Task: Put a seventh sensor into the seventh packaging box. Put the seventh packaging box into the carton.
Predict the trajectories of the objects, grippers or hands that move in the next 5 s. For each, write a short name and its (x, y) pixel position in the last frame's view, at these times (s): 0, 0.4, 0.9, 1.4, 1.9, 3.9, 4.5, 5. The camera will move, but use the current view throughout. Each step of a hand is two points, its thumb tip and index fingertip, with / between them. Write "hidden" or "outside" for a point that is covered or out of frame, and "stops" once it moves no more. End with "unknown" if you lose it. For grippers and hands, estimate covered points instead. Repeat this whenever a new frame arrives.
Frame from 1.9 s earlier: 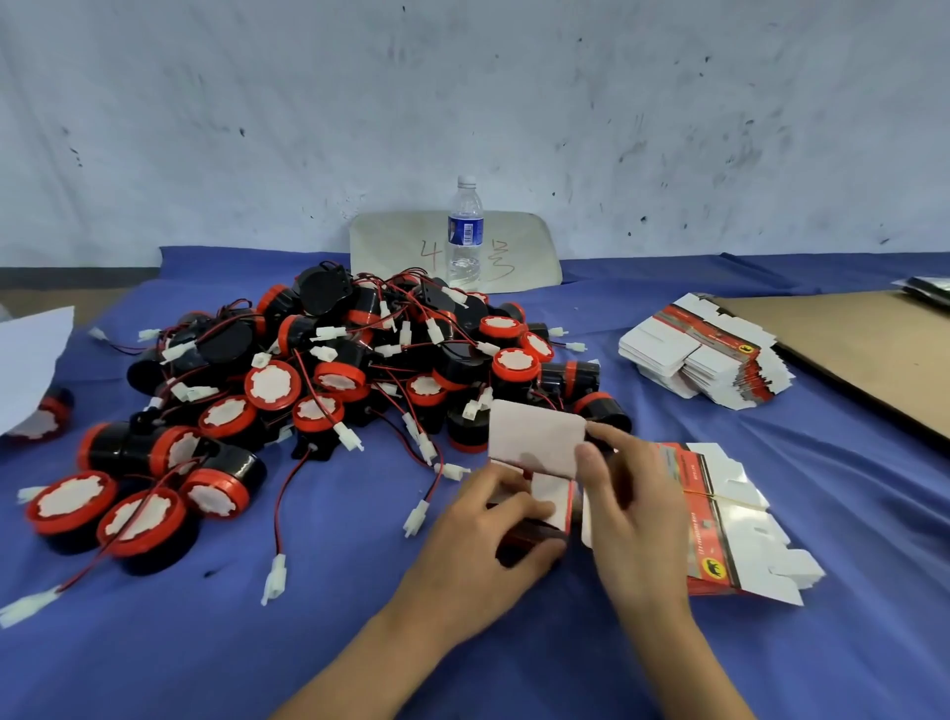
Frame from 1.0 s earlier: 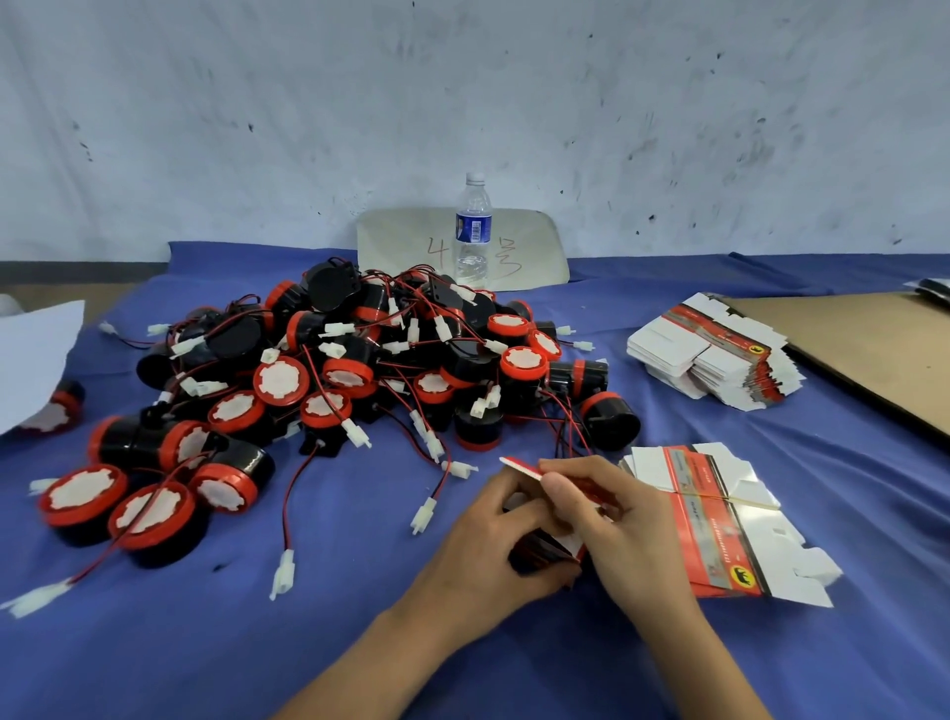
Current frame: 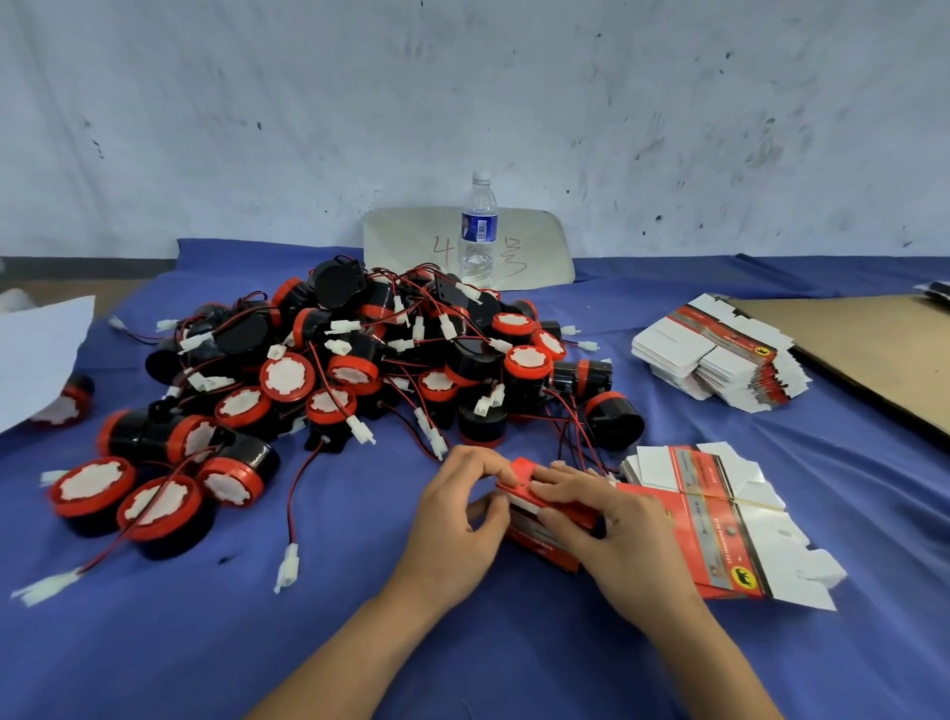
red and white packaging box: (546, 514) (548, 514) (550, 511) (548, 510) (551, 509) outside hidden hidden
red and white packaging box: (720, 524) (720, 524) (720, 524) (720, 524) (720, 524) (720, 524) (720, 524) (694, 517)
left hand: (500, 492)/(517, 484) (504, 491)/(518, 488) (509, 487)/(519, 481) (510, 488)/(506, 490) (517, 502)/(519, 502) (482, 459)/(495, 427) (484, 452)/(511, 441) (498, 456)/(528, 451)
right hand: (535, 511)/(525, 487) (537, 518)/(527, 504) (545, 516)/(538, 510) (541, 518)/(533, 508) (558, 520)/(519, 489) outside (697, 570)/(702, 449) (728, 575)/(701, 519)

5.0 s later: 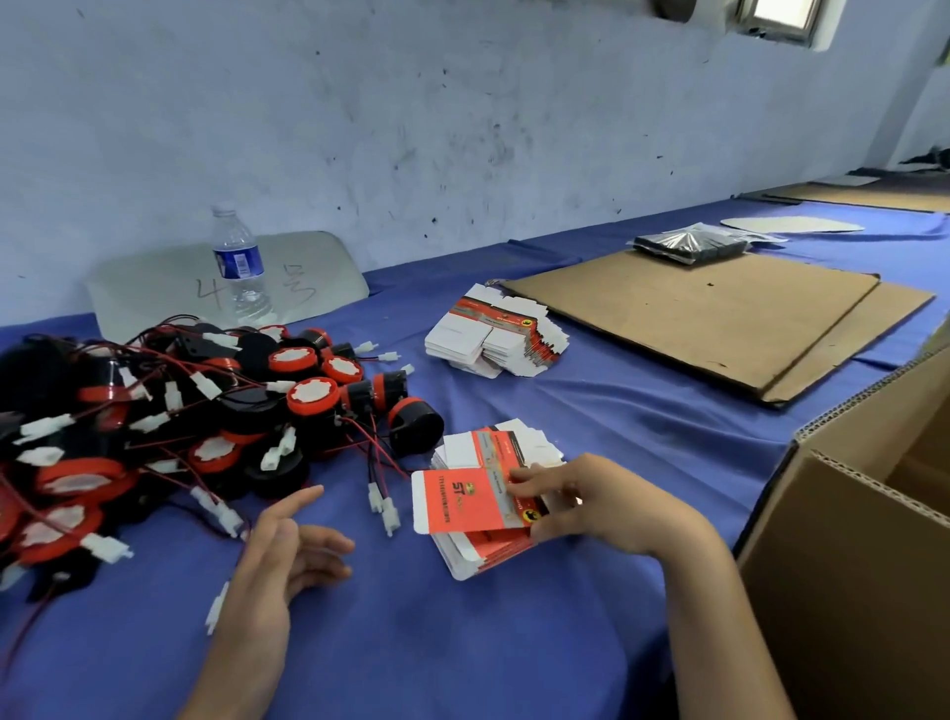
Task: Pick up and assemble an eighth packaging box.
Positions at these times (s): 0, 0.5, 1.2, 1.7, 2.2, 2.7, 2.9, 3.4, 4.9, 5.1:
red and white packaging box: (482, 494) (517, 399) (506, 410) (504, 431) (550, 425) (507, 490) (552, 496) (462, 468) (358, 548) (283, 529)
bundle of flat box blanks: (490, 512) (490, 512) (490, 512) (499, 576) (499, 574) (505, 588) (504, 584) (476, 575) stops
left hand: (291, 510)/(324, 492) (312, 524)/(347, 498) (338, 522)/(348, 495) (481, 670)/(506, 603) (490, 693)/(512, 599) (494, 685)/(517, 590) (487, 694)/(504, 598) (448, 601)/(427, 504) (373, 563)/(304, 475) (322, 571)/(283, 519)
right hand: (526, 530)/(498, 490) (588, 392)/(574, 396) (572, 382)/(560, 375) (557, 380)/(544, 370) (627, 375)/(625, 371) (547, 427)/(530, 429) (587, 431)/(569, 440) (525, 427)/(504, 405) (393, 450)/(365, 463) (373, 447)/(342, 423)

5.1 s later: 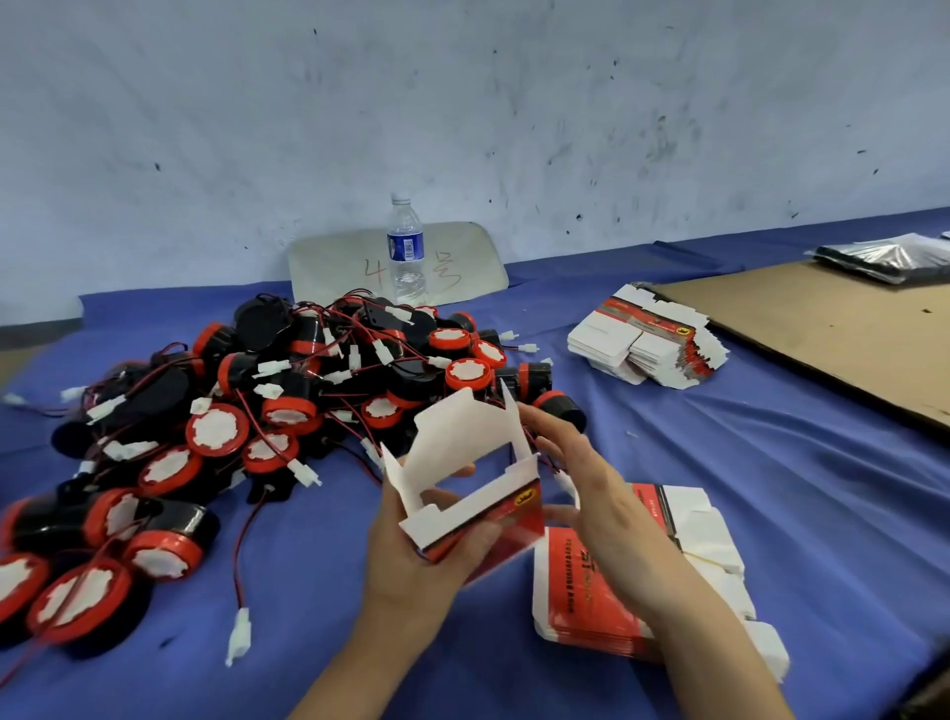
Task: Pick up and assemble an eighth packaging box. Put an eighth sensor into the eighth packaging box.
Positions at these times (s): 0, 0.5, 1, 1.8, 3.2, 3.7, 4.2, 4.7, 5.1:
red and white packaging box: (468, 490) (477, 498) (451, 516) (474, 547) (496, 580) (504, 529) (464, 507) (428, 524) (428, 524)
red and black wired sensor: (171, 540) (171, 540) (171, 540) (171, 540) (171, 540) (171, 540) (158, 532) (290, 446) (485, 507)
left hand: (490, 536)/(452, 481) (512, 535)/(459, 460) (415, 511)/(442, 481) (440, 492)/(467, 494) (444, 527)/(460, 455) (454, 503)/(446, 446) (257, 512)/(234, 470) (318, 436)/(231, 398) (480, 547)/(497, 461)
right hand: (539, 432)/(508, 404) (513, 455)/(502, 431) (464, 493)/(477, 438) (494, 491)/(487, 460) (512, 524)/(458, 459) (511, 485)/(483, 427) (399, 607)/(349, 591) (411, 515)/(390, 494) (495, 467)/(471, 414)

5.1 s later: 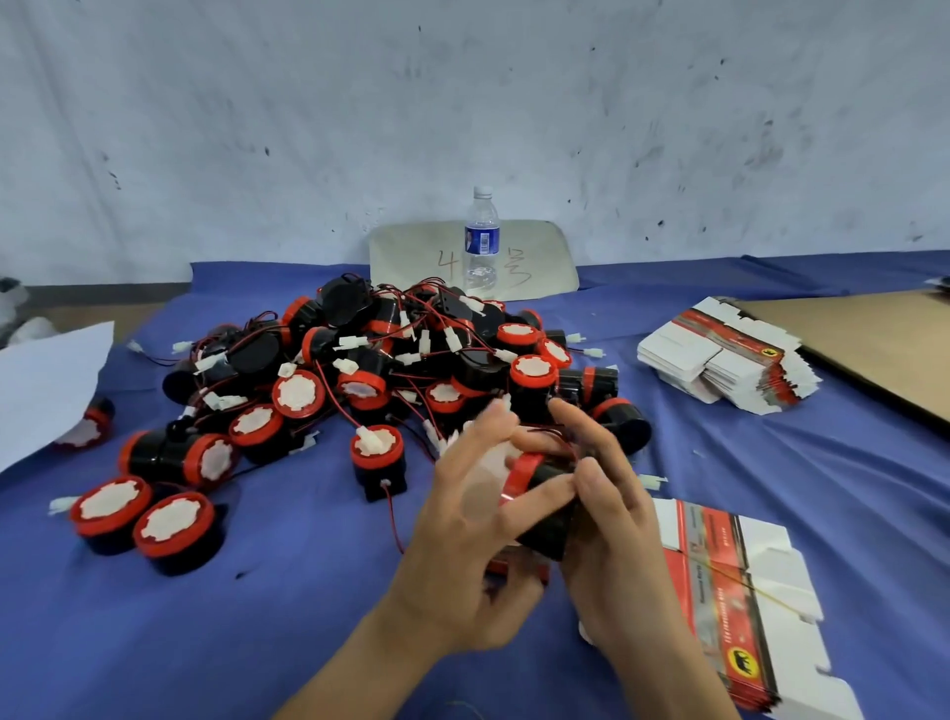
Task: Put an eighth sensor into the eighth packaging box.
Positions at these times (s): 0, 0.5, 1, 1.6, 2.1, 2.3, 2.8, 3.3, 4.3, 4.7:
red and white packaging box: (497, 512) (497, 512) (497, 512) (514, 491) (524, 505) (530, 506) (532, 507) (529, 506) (538, 500) (536, 498)
red and black wired sensor: (540, 502) (514, 473) (534, 468) (506, 499) (509, 513) (522, 517) (518, 518) (517, 518) (536, 518) (534, 519)
left hand: (537, 537)/(566, 455) (522, 494)/(505, 422) (503, 470)/(504, 405) (492, 485)/(480, 408) (499, 498)/(483, 423) (520, 505)/(493, 416) (535, 520)/(486, 417) (530, 520)/(474, 407) (543, 499)/(554, 483) (543, 496)/(551, 485)
right hand: (565, 459)/(544, 406) (609, 458)/(599, 409) (480, 513)/(527, 415) (494, 535)/(494, 499) (593, 454)/(626, 383) (563, 455)/(576, 429) (581, 445)/(610, 433) (601, 469)/(606, 459) (563, 502)/(555, 495) (550, 496)/(552, 470)

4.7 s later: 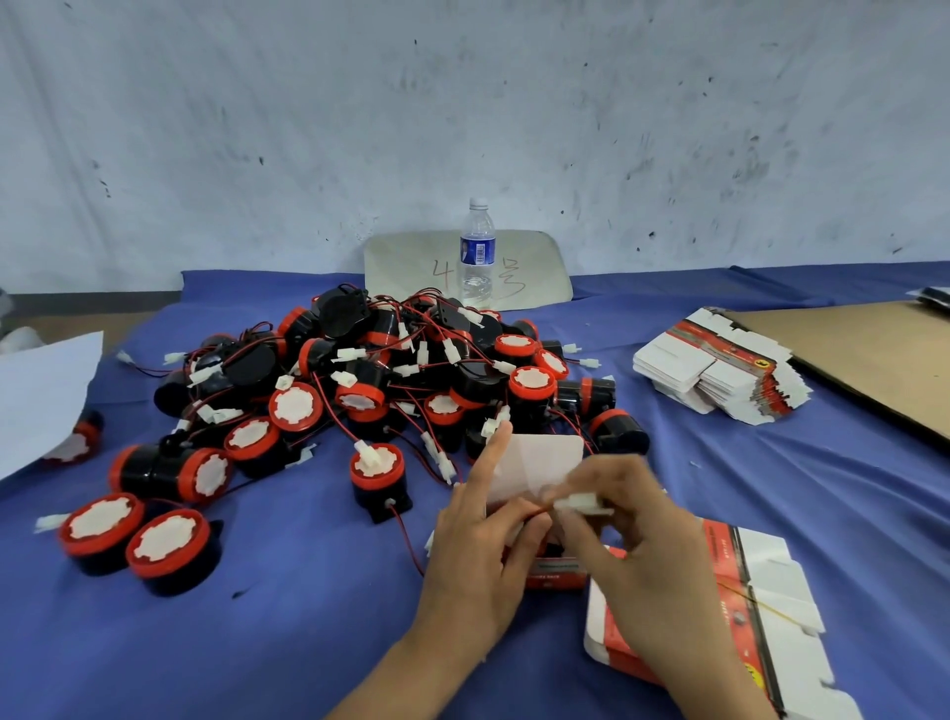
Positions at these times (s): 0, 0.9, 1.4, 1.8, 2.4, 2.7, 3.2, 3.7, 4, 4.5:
red and white packaging box: (540, 512) (539, 509) (546, 511) (545, 510) (544, 498) (543, 499) (560, 506) (539, 498) (537, 496) (551, 506)
red and black wired sensor: (540, 534) (531, 529) (541, 525) (535, 527) (529, 512) (528, 513) (543, 510) hidden hidden hidden
left hand: (547, 510)/(553, 498) (521, 530)/(549, 462) (511, 525)/(526, 538) (582, 552)/(534, 534) (570, 557)/(562, 488) (568, 550)/(569, 496) (556, 538)/(543, 470) (541, 536)/(558, 491) (562, 545)/(564, 497) (542, 523)/(559, 519)
right hand: (555, 511)/(559, 486) (556, 511)/(563, 519) (577, 510)/(580, 498) (561, 534)/(561, 519) (578, 581)/(549, 504) (563, 521)/(572, 526) (589, 501)/(605, 460) (551, 517)/(557, 496) (559, 509)/(548, 504) (598, 481)/(579, 436)

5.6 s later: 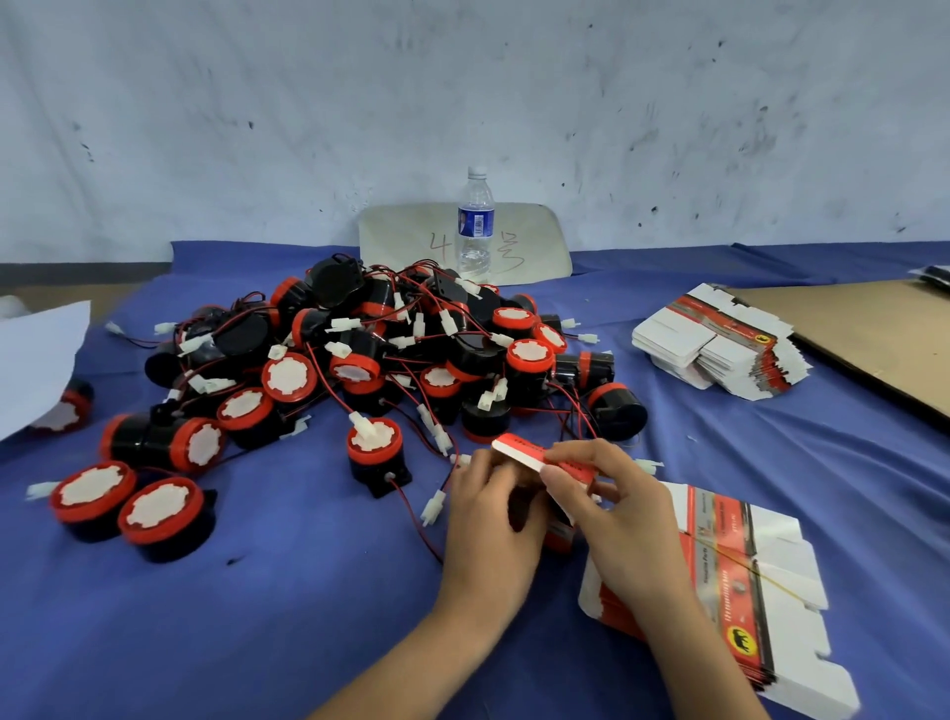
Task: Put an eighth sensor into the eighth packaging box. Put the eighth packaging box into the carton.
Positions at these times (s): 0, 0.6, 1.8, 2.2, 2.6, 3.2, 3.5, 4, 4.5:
red and white packaging box: (543, 490) (558, 489) (542, 501) (535, 492) (539, 492) (540, 493) (524, 477) outside hidden
left hand: (545, 488)/(547, 469) (559, 513)/(573, 502) (504, 478)/(510, 473) (513, 488)/(506, 487) (508, 493)/(505, 492) (525, 528)/(536, 459) (547, 526)/(524, 467) (540, 507)/(535, 503) (538, 510)/(539, 545)
right hand: (543, 470)/(543, 458) (566, 463)/(558, 447) (548, 516)/(540, 499) (530, 514)/(528, 489) (533, 524)/(532, 494) (546, 534)/(524, 455) (470, 515)/(517, 434) outside outside

